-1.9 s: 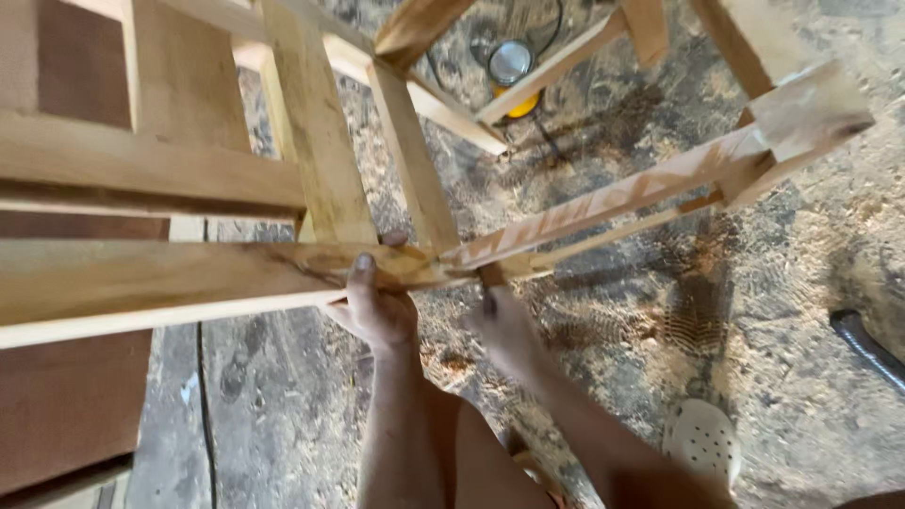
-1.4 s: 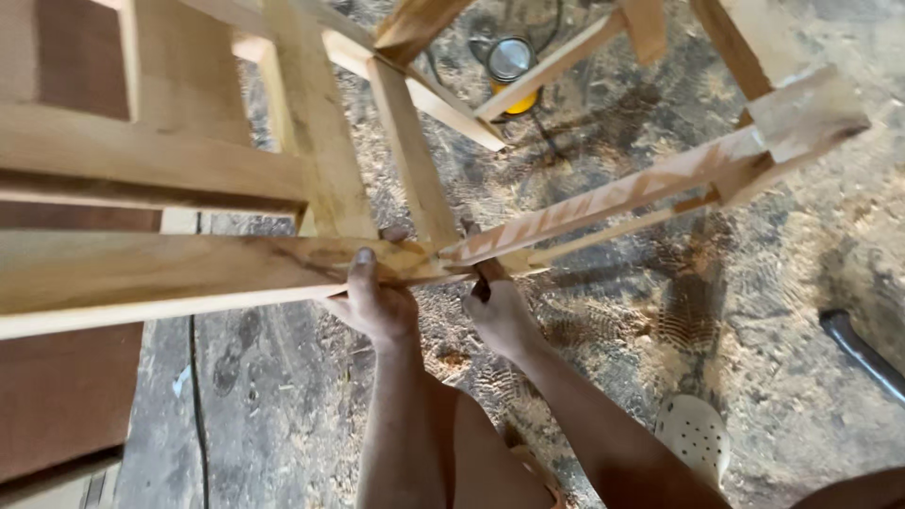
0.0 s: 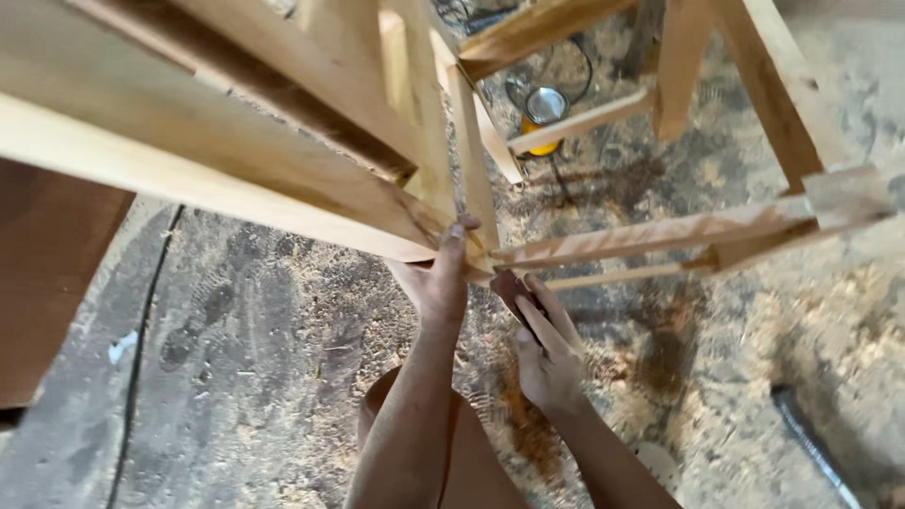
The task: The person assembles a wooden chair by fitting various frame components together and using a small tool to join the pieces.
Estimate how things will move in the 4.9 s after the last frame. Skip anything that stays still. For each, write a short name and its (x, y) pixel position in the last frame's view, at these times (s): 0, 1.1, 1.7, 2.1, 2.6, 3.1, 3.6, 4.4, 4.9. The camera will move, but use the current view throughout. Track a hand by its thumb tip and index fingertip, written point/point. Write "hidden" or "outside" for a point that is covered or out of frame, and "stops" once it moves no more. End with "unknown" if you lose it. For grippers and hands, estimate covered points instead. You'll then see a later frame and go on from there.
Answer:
folded dark red-brown sandpaper: (512, 293) (516, 263) (503, 276) (508, 265) (501, 270) (520, 278) (513, 268) (492, 262) (508, 269)
left hand: (459, 226)/(411, 198) (443, 225)/(394, 196) (447, 219)/(390, 191) (445, 223)/(384, 197) (441, 223)/(395, 193) (451, 212)/(396, 188) (450, 221)/(387, 189) (454, 219)/(398, 192) (460, 220)/(407, 192)
right hand: (527, 326)/(523, 296) (516, 273)/(519, 265) (503, 279)/(506, 274) (505, 279)/(504, 277) (504, 278)/(500, 274) (519, 283)/(523, 270) (516, 273)/(516, 265) (504, 272)/(504, 265) (513, 287)/(506, 281)

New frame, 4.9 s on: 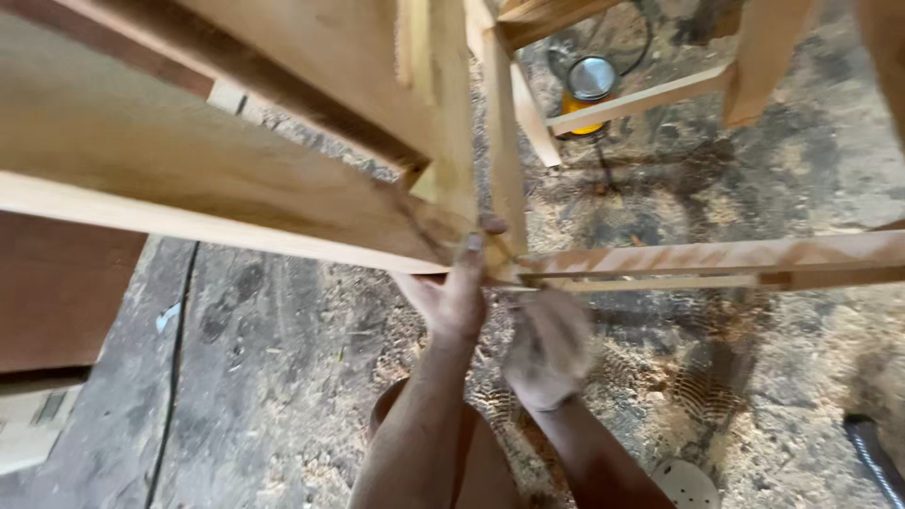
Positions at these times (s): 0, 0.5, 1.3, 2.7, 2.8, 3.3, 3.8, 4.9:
folded dark red-brown sandpaper: (526, 291) (538, 285) (524, 278) (533, 278) (536, 282) (527, 281) (526, 282) (510, 273)
left hand: (474, 240)/(418, 197) (492, 239)/(435, 196) (442, 240)/(393, 221) (472, 234)/(424, 202) (465, 241)/(405, 215) (450, 239)/(412, 227) (452, 235)/(421, 221) (462, 231)/(419, 215)
right hand: (529, 312)/(523, 304) (547, 300)/(544, 289) (522, 284)/(516, 278) (527, 292)/(526, 287) (535, 289)/(534, 283) (521, 292)/(521, 287) (531, 296)/(535, 287) (519, 284)/(517, 277)

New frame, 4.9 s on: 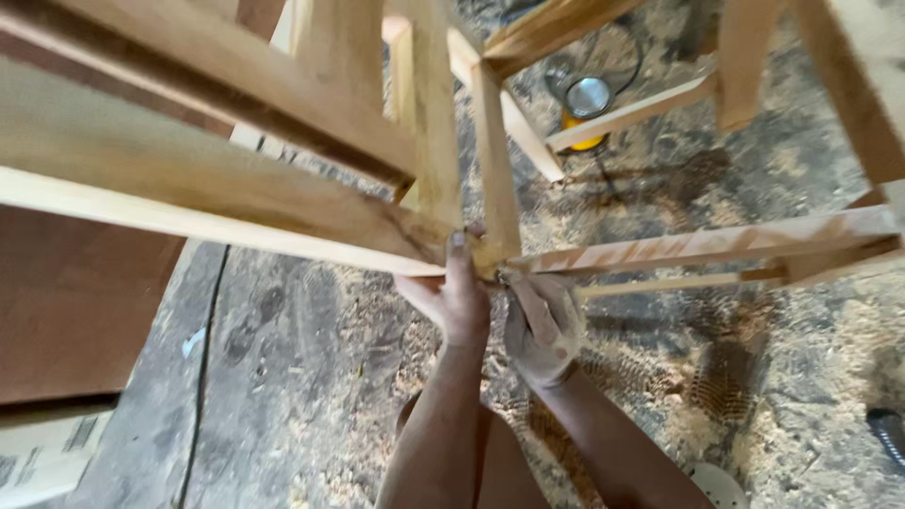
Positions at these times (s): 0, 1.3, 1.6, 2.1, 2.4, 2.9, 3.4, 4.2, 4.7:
folded dark red-brown sandpaper: (509, 280) (590, 304) (556, 304) (525, 303) (526, 286) (521, 292) (525, 299) (519, 287) (518, 282)
left hand: (458, 243)/(418, 230) (455, 241)/(416, 222) (479, 238)/(454, 224) (492, 240)/(470, 226) (492, 246)/(471, 230) (476, 247)/(456, 223) (481, 241)/(456, 216) (486, 255)/(461, 232) (477, 251)/(455, 229)
right hand: (519, 290)/(516, 284) (585, 299)/(579, 288) (547, 320)/(559, 278) (519, 319)/(524, 277) (520, 315)/(533, 250) (517, 334)/(529, 260) (519, 348)/(540, 271) (512, 318)/(530, 250) (515, 312)/(524, 239)

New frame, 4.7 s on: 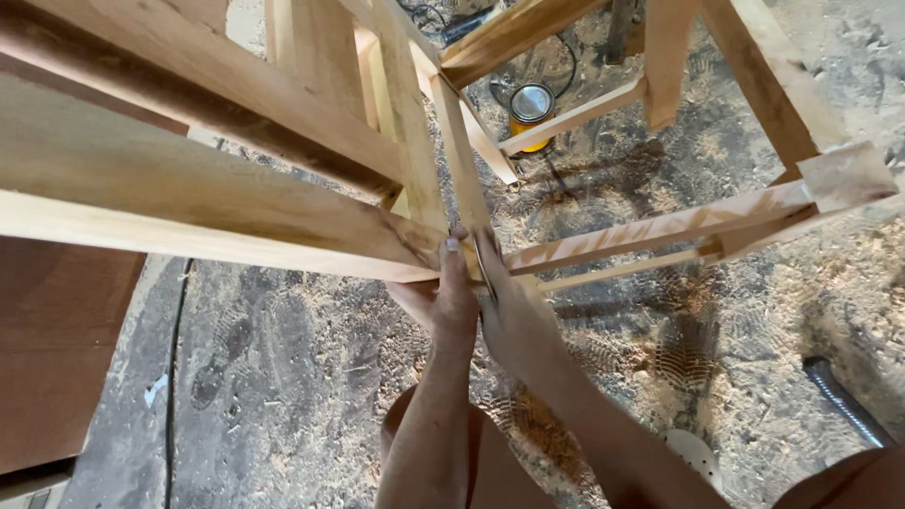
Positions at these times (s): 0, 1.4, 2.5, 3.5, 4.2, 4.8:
folded dark red-brown sandpaper: (486, 264) (523, 283) (509, 280) (521, 283) (505, 275) (510, 284)
left hand: (448, 242)/(426, 225) (437, 246)/(395, 237) (442, 236)/(415, 221) (433, 242)/(380, 228) (430, 240)/(373, 232) (430, 240)/(378, 223)
right hand: (487, 293)/(488, 224) (528, 292)/(528, 275) (515, 289)/(524, 270) (521, 290)/(522, 281) (504, 286)/(512, 269) (504, 288)/(516, 273)

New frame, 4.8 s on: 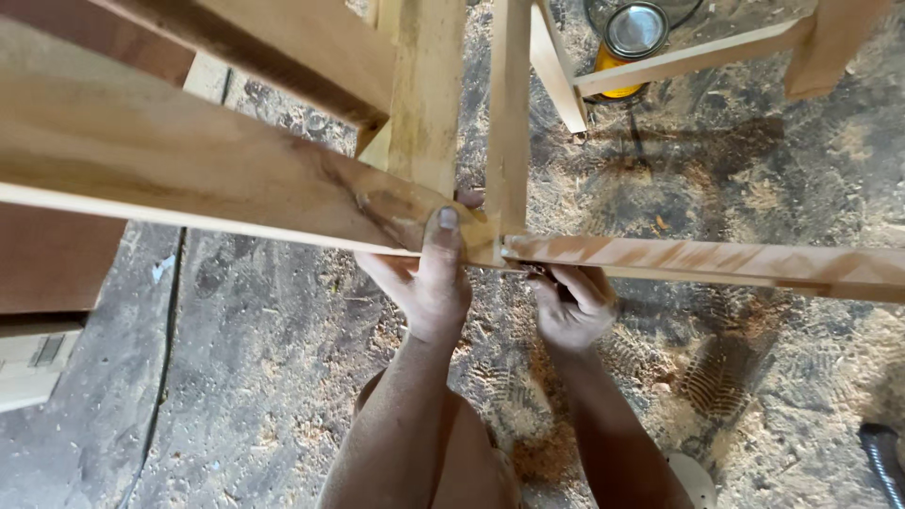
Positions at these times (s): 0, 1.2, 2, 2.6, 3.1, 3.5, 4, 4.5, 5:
folded dark red-brown sandpaper: (544, 274) (541, 279) (554, 276) (549, 267) (549, 270) (560, 264) (545, 285) (523, 270) (531, 268)
left hand: (450, 214)/(388, 169) (455, 211)/(368, 175) (451, 215)/(376, 184) (442, 200)/(453, 189) (450, 207)/(375, 173) (454, 207)/(367, 169) (454, 210)/(412, 168) (449, 209)/(415, 177) (452, 215)/(381, 161)
right hand: (535, 278)/(555, 263) (546, 268)/(548, 263) (550, 282)/(566, 267) (548, 272)/(564, 251) (551, 273)/(561, 252) (574, 264)/(585, 251) (536, 280)/(560, 275) (533, 279)/(535, 279) (526, 273)/(529, 267)

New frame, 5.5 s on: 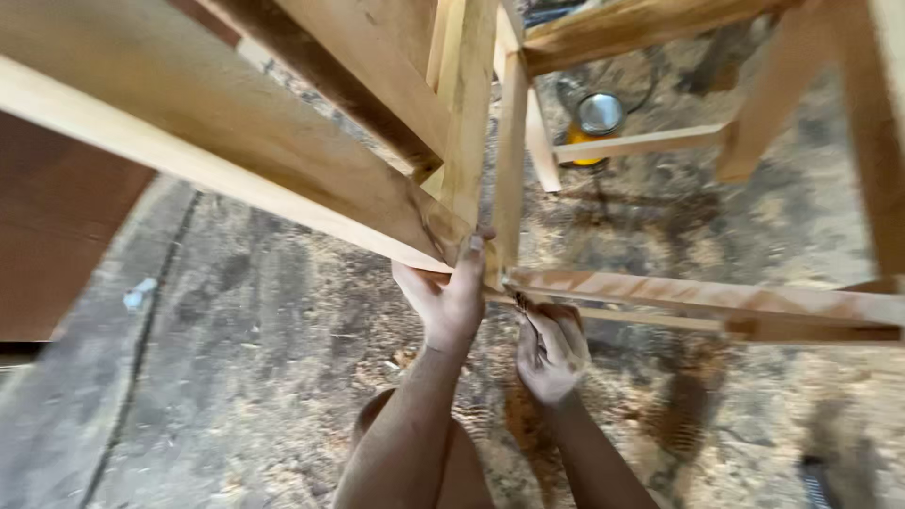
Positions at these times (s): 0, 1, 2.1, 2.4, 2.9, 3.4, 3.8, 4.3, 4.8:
folded dark red-brown sandpaper: (525, 307) (544, 317) (533, 307) (547, 311) (517, 341) (519, 312) (533, 300) (766, 339) outside
left hand: (474, 240)/(454, 217) (519, 245)/(462, 192) (514, 237)/(468, 187) (533, 238)/(475, 189) (511, 243)/(452, 183) (518, 245)/(469, 201) (508, 234)/(472, 195) (530, 231)/(479, 197) (510, 227)/(489, 204)
right hand: (528, 320)/(532, 309) (537, 312)/(544, 279) (554, 313)/(537, 246) (539, 318)/(554, 259) (518, 343)/(524, 274) (530, 336)/(528, 258) (525, 348)/(524, 268) (624, 433)/(614, 377) outside

